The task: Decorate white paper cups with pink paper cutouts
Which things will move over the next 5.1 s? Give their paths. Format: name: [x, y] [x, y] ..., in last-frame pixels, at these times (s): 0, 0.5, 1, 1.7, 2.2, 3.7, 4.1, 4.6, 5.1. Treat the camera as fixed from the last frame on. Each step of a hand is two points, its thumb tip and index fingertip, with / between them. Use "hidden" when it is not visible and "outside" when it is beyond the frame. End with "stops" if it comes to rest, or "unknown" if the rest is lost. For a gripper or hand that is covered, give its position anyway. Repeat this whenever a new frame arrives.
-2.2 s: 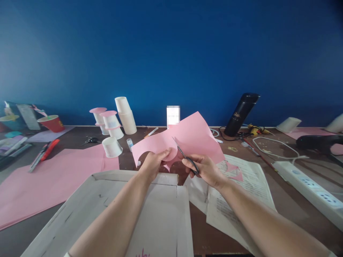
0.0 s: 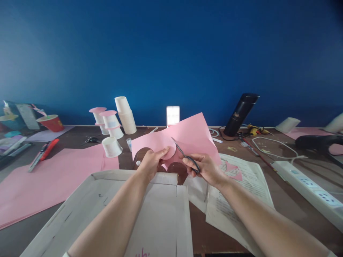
pink paper sheet with round notches: [186, 141] [186, 142] [185, 143] [185, 143] [185, 146] stops
right hand: [184, 158]/[188, 168] [184, 158]/[189, 168] [183, 158]/[186, 167] [183, 159]/[186, 168] [183, 159]/[179, 160] stops

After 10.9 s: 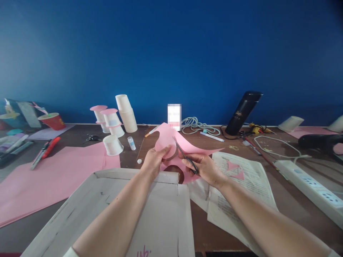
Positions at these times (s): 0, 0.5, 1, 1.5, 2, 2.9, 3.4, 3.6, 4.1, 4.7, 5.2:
black-handled scissors: [185, 156] [186, 156] [186, 156] [187, 156] [186, 155] [186, 156] [187, 159] [187, 159] [190, 159] [190, 161] [193, 158]
pink paper sheet with round notches: [188, 148] [188, 149] [188, 149] [188, 149] [188, 150] [188, 150] [186, 151] [185, 151] [183, 151] [179, 152] [187, 153]
left hand: [172, 145]/[171, 146] [173, 147]/[172, 146] [173, 146]/[172, 147] [172, 145]/[171, 147] [170, 145]/[168, 149] [172, 147]/[172, 146] [167, 143]/[166, 144] [165, 142]/[163, 145] [164, 140]/[163, 142] [158, 141]/[159, 139] [153, 138]/[153, 133]
right hand: [183, 161]/[179, 159] [183, 160]/[179, 158] [184, 159]/[180, 160] [184, 159]/[180, 161] [184, 159]/[180, 161] [182, 162]/[180, 164] [185, 163]/[181, 160] [186, 164]/[183, 158] [191, 164]/[184, 153] [192, 171]/[183, 158] [193, 166]/[184, 155]

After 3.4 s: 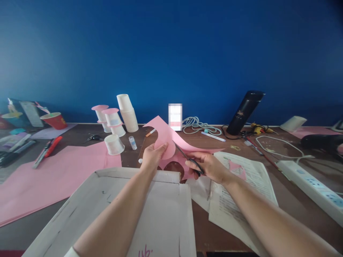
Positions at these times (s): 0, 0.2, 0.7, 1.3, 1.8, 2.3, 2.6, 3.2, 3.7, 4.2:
pink paper sheet with round notches: [188, 151] [186, 151] [185, 150] [180, 152] [189, 153] stops
round pink paper cutout: hidden hidden hidden hidden [156, 136] [160, 142] [169, 149] [172, 149] [177, 152] [177, 151]
left hand: [168, 142]/[167, 144] [167, 142]/[165, 144] [166, 139]/[164, 142] [160, 140]/[160, 139] [154, 138]/[154, 133] [159, 139]/[158, 140] [168, 141]/[168, 144] [171, 143]/[171, 144] [174, 145]/[176, 145] [175, 146]/[176, 146]
right hand: [187, 163]/[183, 159] [187, 164]/[185, 158] [192, 163]/[186, 153] [194, 171]/[184, 158] [195, 166]/[185, 155] [185, 165]/[180, 167] [185, 161]/[182, 164] [192, 157]/[188, 165] [193, 154]/[189, 165] [188, 156]/[182, 165]

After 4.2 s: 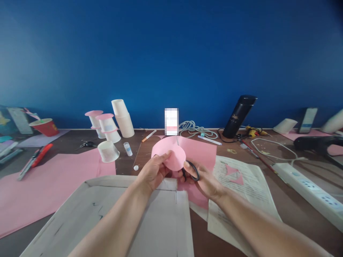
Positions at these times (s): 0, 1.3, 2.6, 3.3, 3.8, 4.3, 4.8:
black-handled scissors: [186, 168] [198, 151] [181, 166] [182, 163] stops
round pink paper cutout: [173, 157] [171, 163] [156, 147] [165, 154] stops
left hand: [171, 152]/[172, 152] [172, 162]/[174, 158] [160, 145]/[158, 143] [170, 150]/[170, 150] [173, 151]/[171, 151] stops
right hand: [184, 163]/[179, 172] [195, 151]/[192, 146] [178, 174]/[174, 166] [179, 166]/[175, 164] stops

